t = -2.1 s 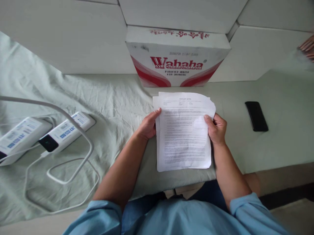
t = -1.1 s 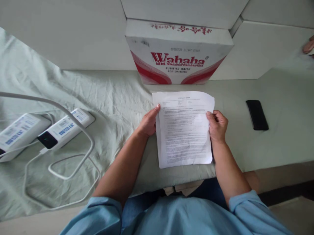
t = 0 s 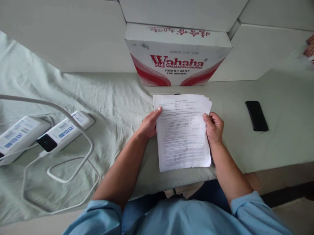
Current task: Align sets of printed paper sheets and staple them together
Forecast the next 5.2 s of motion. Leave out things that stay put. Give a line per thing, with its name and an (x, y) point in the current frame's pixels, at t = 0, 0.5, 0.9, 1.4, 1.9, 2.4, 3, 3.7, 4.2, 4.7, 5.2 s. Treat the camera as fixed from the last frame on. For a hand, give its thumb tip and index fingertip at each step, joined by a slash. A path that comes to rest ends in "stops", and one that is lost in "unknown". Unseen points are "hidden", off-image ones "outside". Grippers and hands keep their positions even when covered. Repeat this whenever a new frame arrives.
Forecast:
stack of printed paper sheets: (184, 133) (182, 133) (180, 135) (181, 137) (182, 138) (182, 139) (183, 141) (183, 144) (182, 148) (187, 153) (185, 157)
left hand: (162, 107)/(169, 112) (163, 107)/(165, 113) (164, 109)/(165, 115) (167, 112)/(167, 117) (169, 113)/(169, 120) (171, 115)/(172, 120) (171, 117)/(172, 125) (168, 108)/(167, 117) (167, 107)/(169, 111) (170, 115)/(172, 116) (170, 118)/(173, 119)
right hand: (203, 114)/(203, 118) (203, 113)/(204, 122) (206, 113)/(206, 119) (208, 111)/(209, 114) (210, 111)/(210, 115) (212, 110)/(212, 117) (211, 109)/(211, 117) (202, 114)/(201, 121) (199, 118)/(207, 127) (200, 119)/(208, 128) (200, 121)/(199, 125)

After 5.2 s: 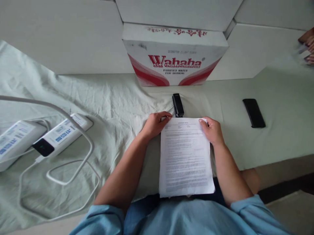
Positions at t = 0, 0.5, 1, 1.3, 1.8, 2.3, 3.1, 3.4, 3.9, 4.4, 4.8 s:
stack of printed paper sheets: (186, 156) (187, 151) (187, 151) (187, 151) (188, 142) (183, 132) (189, 131) stops
left hand: (169, 118)/(172, 119) (163, 115)/(167, 115) (163, 121)/(179, 111) (164, 120)/(179, 112) (167, 110)/(166, 119) (162, 107)/(160, 110) (165, 109)/(165, 115) (167, 110)/(167, 116) (168, 111)/(167, 119) (165, 110)/(167, 114) (165, 109)/(165, 114)
right hand: (199, 120)/(198, 124) (197, 115)/(196, 118) (197, 115)/(195, 117) (197, 115)/(195, 117) (206, 110)/(204, 112) (201, 113)/(202, 111) (209, 110)/(208, 114) (209, 109)/(207, 114) (208, 109)/(206, 113) (209, 108)/(209, 112) (211, 109)/(211, 111)

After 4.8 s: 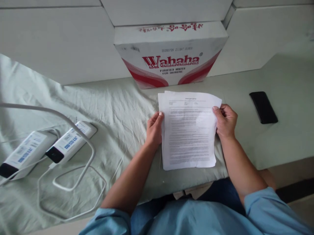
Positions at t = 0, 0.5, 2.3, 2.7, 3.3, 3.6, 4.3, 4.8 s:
stack of printed paper sheets: (189, 131) (189, 132) (189, 135) (190, 136) (188, 136) (187, 140) (185, 146) (187, 155)
left hand: (164, 111)/(166, 116) (162, 112)/(166, 120) (167, 114)/(168, 122) unknown
right hand: (213, 107)/(214, 109) (210, 108)/(210, 110) (217, 106)/(219, 112) (218, 105)/(219, 107) (208, 110)/(205, 111) (205, 112)/(203, 112) (199, 114)/(191, 105) (190, 114)/(190, 121)

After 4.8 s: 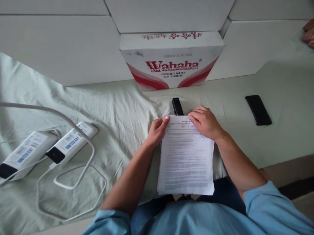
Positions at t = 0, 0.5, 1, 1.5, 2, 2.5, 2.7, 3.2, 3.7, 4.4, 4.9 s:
stack of printed paper sheets: (186, 155) (183, 160) (193, 157) (190, 157) (189, 153) (189, 152) (188, 153) (186, 158) (190, 127) (191, 125) (195, 127)
left hand: (171, 115)/(171, 127) (172, 118)/(167, 127) (168, 119)/(171, 123) (166, 119)/(168, 121) (164, 117)/(167, 119) (165, 117)/(167, 118) (168, 119)/(168, 118) (170, 125)/(167, 124) (166, 116)/(170, 120) (158, 109)/(168, 118) (161, 111)/(170, 120)
right hand: (189, 116)/(189, 122) (188, 121)/(192, 128) (185, 118)/(191, 123) (184, 118)/(189, 122) (186, 114)/(183, 112) (191, 121)/(177, 116) (190, 121)/(177, 115) (209, 134)/(213, 123) (203, 124)/(204, 121) (211, 118)/(212, 116) (214, 118)/(213, 115)

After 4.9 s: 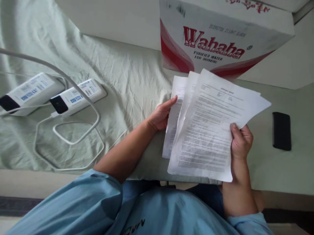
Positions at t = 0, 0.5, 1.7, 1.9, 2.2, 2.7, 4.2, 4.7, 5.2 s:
stack of printed paper sheets: (209, 125) (203, 126) (202, 128) (202, 128) (202, 129) (202, 129) (199, 127) stops
left hand: (180, 95)/(184, 109) (178, 93)/(187, 108) (179, 97)/(191, 106) (179, 97)/(191, 104) (180, 96)/(191, 104) (179, 97)/(189, 107) (178, 96)/(186, 110) (179, 96)/(187, 109) (176, 94)/(188, 104)
right hand: (232, 123)/(231, 119) (225, 124)/(223, 121) (224, 124)/(221, 120) (223, 123)/(221, 119) (223, 123)/(221, 120) (223, 123)/(221, 119) (225, 123)/(225, 124) (232, 124)/(231, 126) (228, 125)/(227, 127)

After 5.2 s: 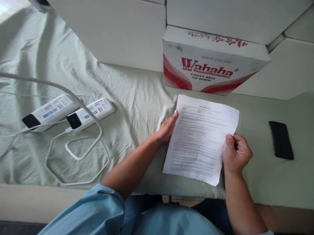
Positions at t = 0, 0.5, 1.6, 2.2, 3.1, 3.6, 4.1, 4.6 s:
stack of printed paper sheets: (200, 138) (199, 139) (194, 149) (193, 162) (190, 159) (191, 158) (193, 161) (201, 149)
left hand: (178, 109)/(188, 116) (183, 113)/(189, 122) (184, 114)/(184, 122) (188, 125)/(179, 133) (176, 119)/(173, 124) (176, 129)/(194, 118) (178, 126)/(190, 116) (182, 120)/(182, 125)
right hand: (227, 135)/(227, 137) (225, 135)/(226, 137) (222, 134)/(215, 136) (222, 133)/(221, 143) (212, 128)/(211, 135) (212, 127)/(210, 134) (212, 129)/(218, 139) (237, 128)/(234, 139)

